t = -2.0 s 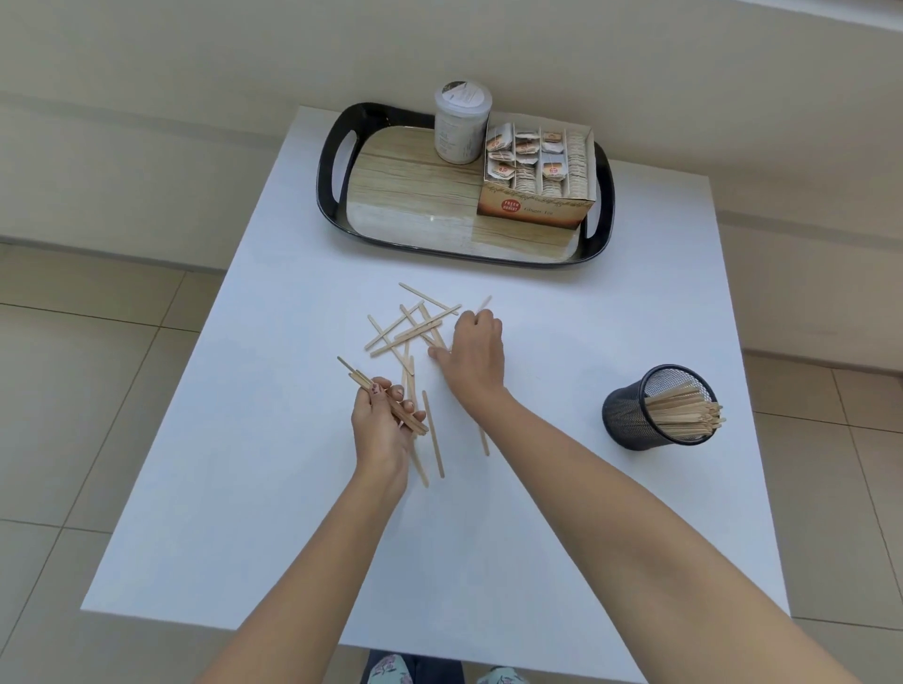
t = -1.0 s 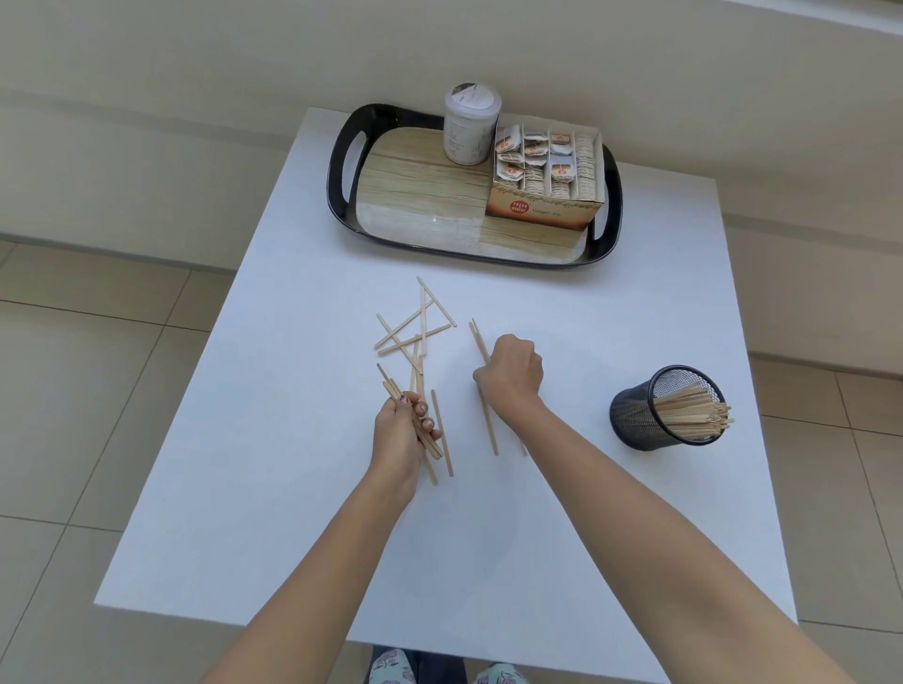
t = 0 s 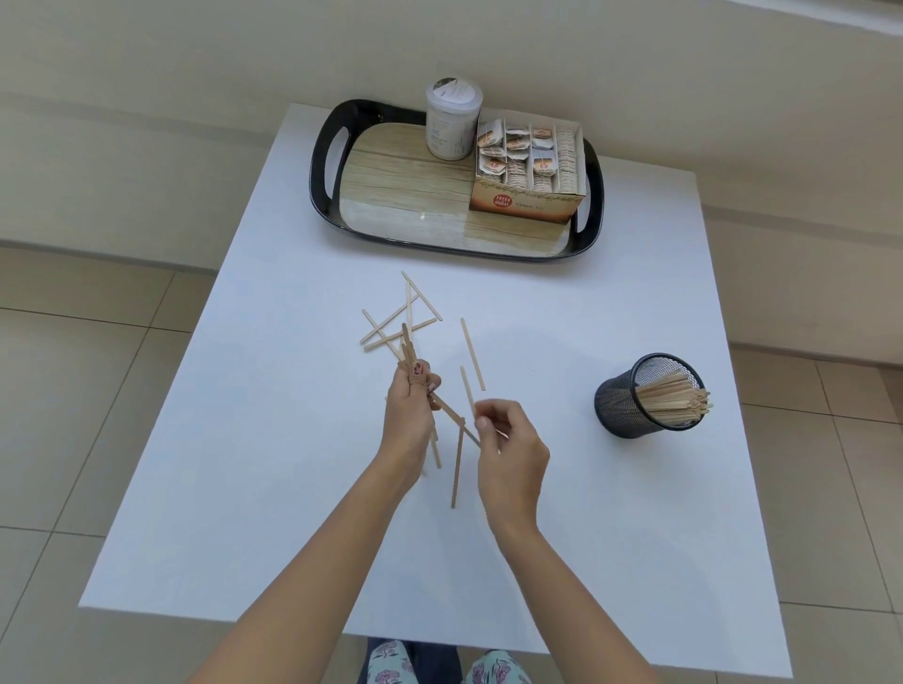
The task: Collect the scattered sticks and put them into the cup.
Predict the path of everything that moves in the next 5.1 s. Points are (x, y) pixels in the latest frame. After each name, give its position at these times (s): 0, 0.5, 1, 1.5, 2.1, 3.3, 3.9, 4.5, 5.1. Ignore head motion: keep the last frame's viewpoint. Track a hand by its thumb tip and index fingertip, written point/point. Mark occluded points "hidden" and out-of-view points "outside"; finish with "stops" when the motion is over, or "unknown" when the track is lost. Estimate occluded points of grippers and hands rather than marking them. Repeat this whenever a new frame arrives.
bundle of wooden sticks: (416, 369) (412, 369) (382, 399) (367, 407) (334, 400) (413, 364) (464, 399) (466, 375) (456, 295)
left hand: (415, 361)/(434, 377) (408, 357)/(429, 371) (381, 377)/(399, 386) (363, 422)/(382, 413) (342, 419)/(356, 405) (426, 363)/(444, 374) (503, 395)/(491, 431) (465, 392)/(473, 416) (387, 340)/(366, 324)
right hand: (487, 422)/(478, 408) (468, 460)/(477, 448) (500, 405)/(499, 387) (470, 387)/(465, 371) (430, 407)/(433, 405) (483, 439)/(462, 432) (493, 404)/(451, 389) (448, 371)/(430, 377) (450, 310)/(453, 306)

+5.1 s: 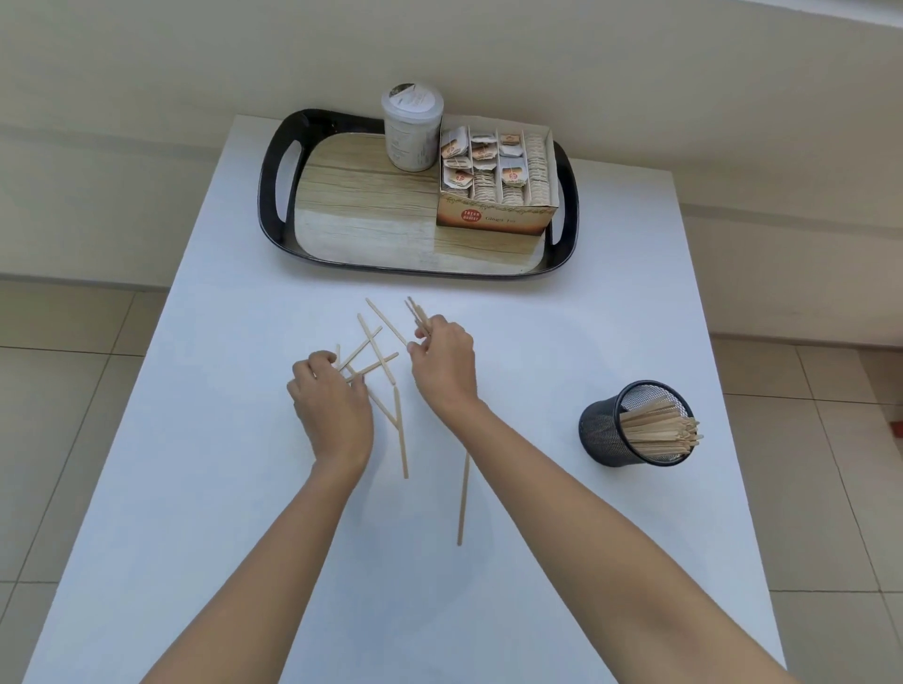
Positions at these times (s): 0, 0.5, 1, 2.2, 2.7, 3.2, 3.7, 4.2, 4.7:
bundle of wooden sticks: (425, 324) (384, 343) (390, 376) (410, 433) (396, 432) (395, 425) (383, 426) (387, 427) (383, 347)
wooden stick: hidden hidden hidden (295, 423) (287, 432) (284, 432) (282, 435) (280, 447) (300, 403)
left hand: (352, 378)/(328, 362) (350, 374)/(351, 370) (331, 399)/(340, 396) (266, 439)/(293, 414) (321, 415)/(315, 408) (301, 420)/(299, 417) (283, 439)/(296, 429) (314, 426)/(294, 435) (300, 399)/(294, 437)
right hand: (419, 341)/(422, 336) (383, 362)/(385, 349) (410, 383)/(389, 374) (410, 442)/(417, 445) (421, 449)/(410, 446) (410, 437)/(406, 425) (354, 446)/(384, 441) (398, 450)/(394, 442) (371, 366)/(395, 362)

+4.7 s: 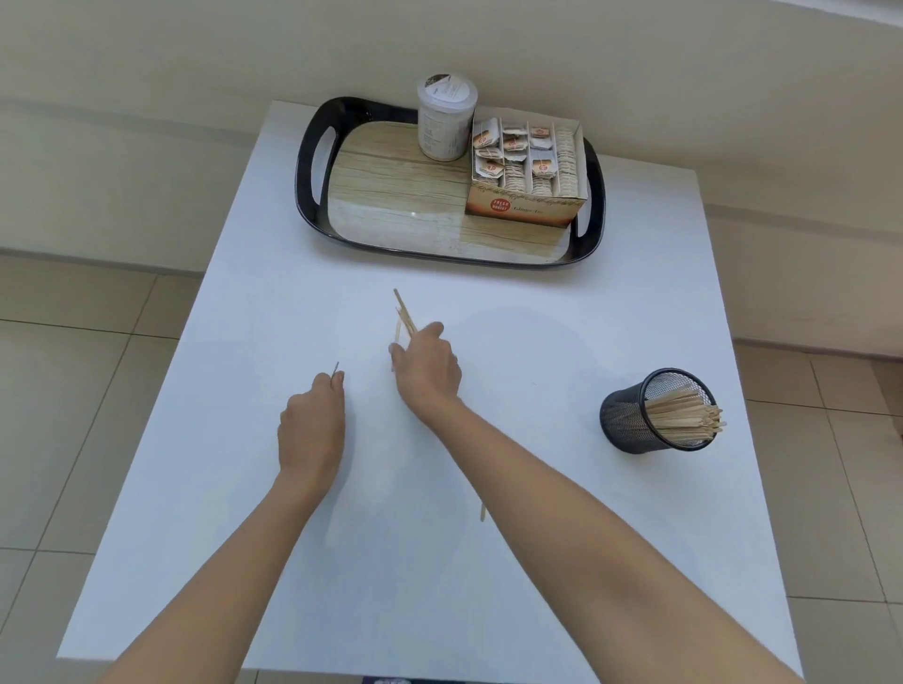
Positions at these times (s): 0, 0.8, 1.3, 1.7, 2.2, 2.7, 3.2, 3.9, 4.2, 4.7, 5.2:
bundle of wooden sticks: (412, 329) (445, 400) (502, 434) (488, 436) (501, 416) (550, 416) (544, 431) (518, 441) (513, 441) (571, 447) (553, 458)
wooden stick: (332, 378) (362, 415) (374, 475) (398, 473) (470, 432) hidden hidden hidden hidden hidden hidden
left hand: (332, 374)/(325, 410) (362, 408)/(373, 446) (384, 417)/(388, 449) (409, 416)/(417, 444) (480, 417)/(507, 419) (543, 433)/(563, 394) (545, 439)/(560, 412) (555, 420)/(565, 454) (497, 383)/(496, 428) (490, 401)/(483, 400) (543, 454)/(555, 469)
right hand: (400, 345)/(423, 343) (459, 421)/(457, 419) (484, 451)/(512, 456) (490, 460)/(490, 467) (479, 427)/(467, 439) (527, 403)/(514, 426) (515, 426)/(489, 419) (511, 461)/(502, 449) (533, 456)/(527, 441) (606, 455)/(591, 439) (582, 455)/(557, 443)

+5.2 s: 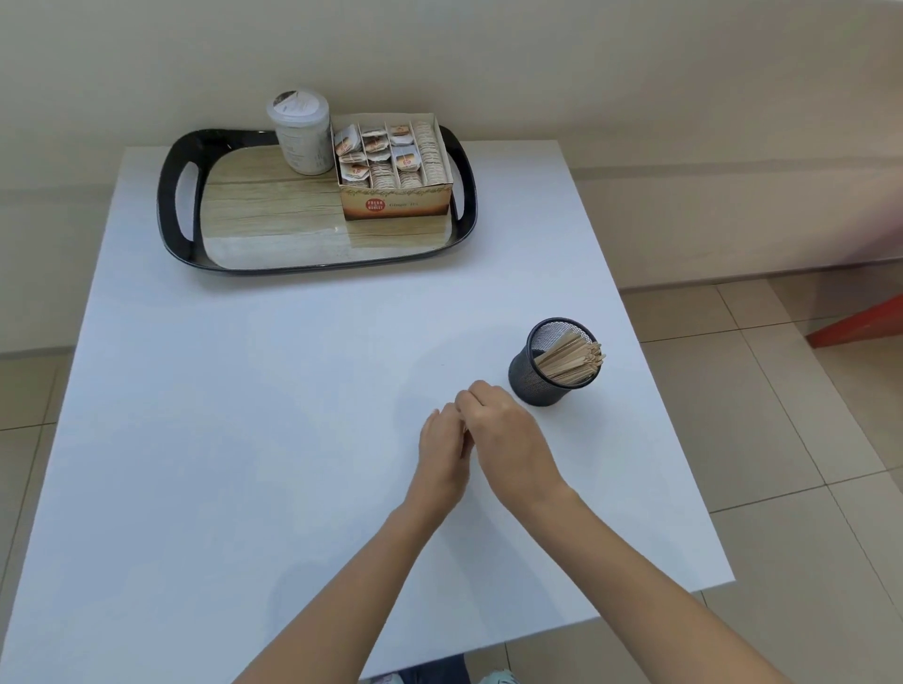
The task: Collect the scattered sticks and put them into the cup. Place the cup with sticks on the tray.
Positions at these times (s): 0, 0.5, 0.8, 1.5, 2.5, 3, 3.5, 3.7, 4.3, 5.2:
black mesh cup: (552, 364) (552, 364) (552, 364) (552, 364) (552, 364) (552, 364) (552, 364) (552, 364) (552, 357) (518, 347)
bundle of wooden sticks: (466, 427) (470, 429) (469, 441) (470, 433) (581, 339) (545, 362) (552, 359) (547, 358) (532, 361) (505, 369)
left hand: (463, 428)/(475, 438) (472, 433)/(483, 437) (461, 438)/(472, 444) (470, 436)/(489, 440) (472, 448)/(480, 419) (460, 462)/(481, 444) (480, 456)/(492, 422) (533, 424)/(507, 367) (599, 401)/(548, 320) (543, 377)/(499, 308)
right hand: (481, 416)/(458, 411) (493, 426)/(463, 415) (481, 428)/(460, 421) (488, 432)/(464, 426) (598, 336)/(590, 331) (557, 370)/(544, 369) (556, 322)/(554, 340) (546, 351)/(535, 348) (561, 361)/(561, 371) (539, 355)/(523, 358)

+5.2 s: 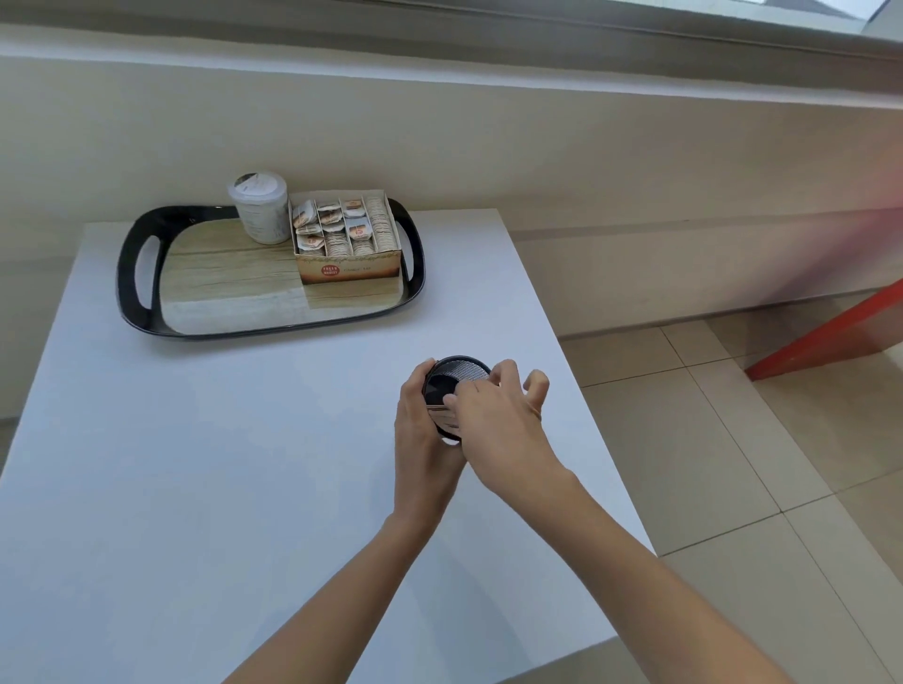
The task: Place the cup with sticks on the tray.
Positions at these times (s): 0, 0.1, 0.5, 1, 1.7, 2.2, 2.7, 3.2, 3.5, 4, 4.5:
black mesh cup: (456, 396) (445, 399) (412, 400) (393, 407) (376, 432) (363, 440) (357, 463) (347, 454) (347, 460) (354, 473) (343, 476)
bundle of wooden sticks: (444, 417) (437, 421) (424, 423) (372, 416) (358, 436) (370, 456) (340, 463) (332, 447) (335, 458) (342, 462) (333, 443)
left hand: (481, 423)/(436, 362) (477, 428)/(421, 365) (456, 424)/(371, 356) (421, 427)/(360, 360) (427, 453)/(347, 387) (431, 467)/(341, 391) (381, 509)/(348, 391) (381, 498)/(336, 391) (387, 502)/(324, 398) (386, 510)/(326, 395) (372, 506)/(314, 387)
right hand: (473, 403)/(460, 407) (467, 384)/(458, 403) (478, 404)/(460, 367) (401, 433)/(401, 451) (403, 436)/(400, 456) (411, 415)/(372, 395) (415, 479)/(395, 373) (341, 515)/(369, 409) (343, 510)/(366, 414) (398, 450)/(360, 479) (433, 444)/(349, 455)

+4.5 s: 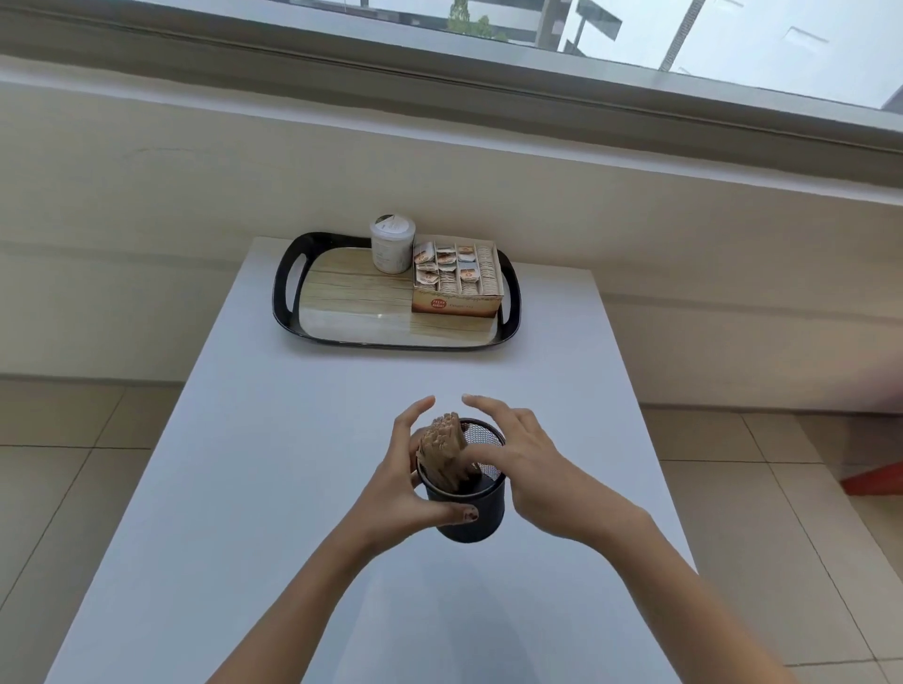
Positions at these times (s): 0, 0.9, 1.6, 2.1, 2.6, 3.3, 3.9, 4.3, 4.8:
black mesh cup: (463, 478) (460, 499) (470, 522) (461, 506) (456, 486) (452, 479) (445, 455) (444, 451) (438, 460)
bundle of wooden sticks: (446, 451) (451, 461) (462, 479) (452, 469) (457, 467) (455, 459) (447, 451) (442, 443) (440, 456)
left hand: (470, 514)/(438, 401) (473, 526)/(445, 416) (477, 547)/(460, 434) (471, 535)/(433, 417) (478, 518)/(421, 406) (474, 510)/(431, 400) (462, 500)/(416, 395) (462, 491)/(419, 391) (459, 491)/(402, 401)
right hand: (531, 472)/(456, 465) (483, 438)/(470, 424) (464, 468)/(437, 437) (454, 464)/(458, 414) (441, 514)/(467, 413) (440, 469)/(440, 450) (456, 462)/(458, 456) (463, 452)/(442, 442) (411, 503)/(448, 408)

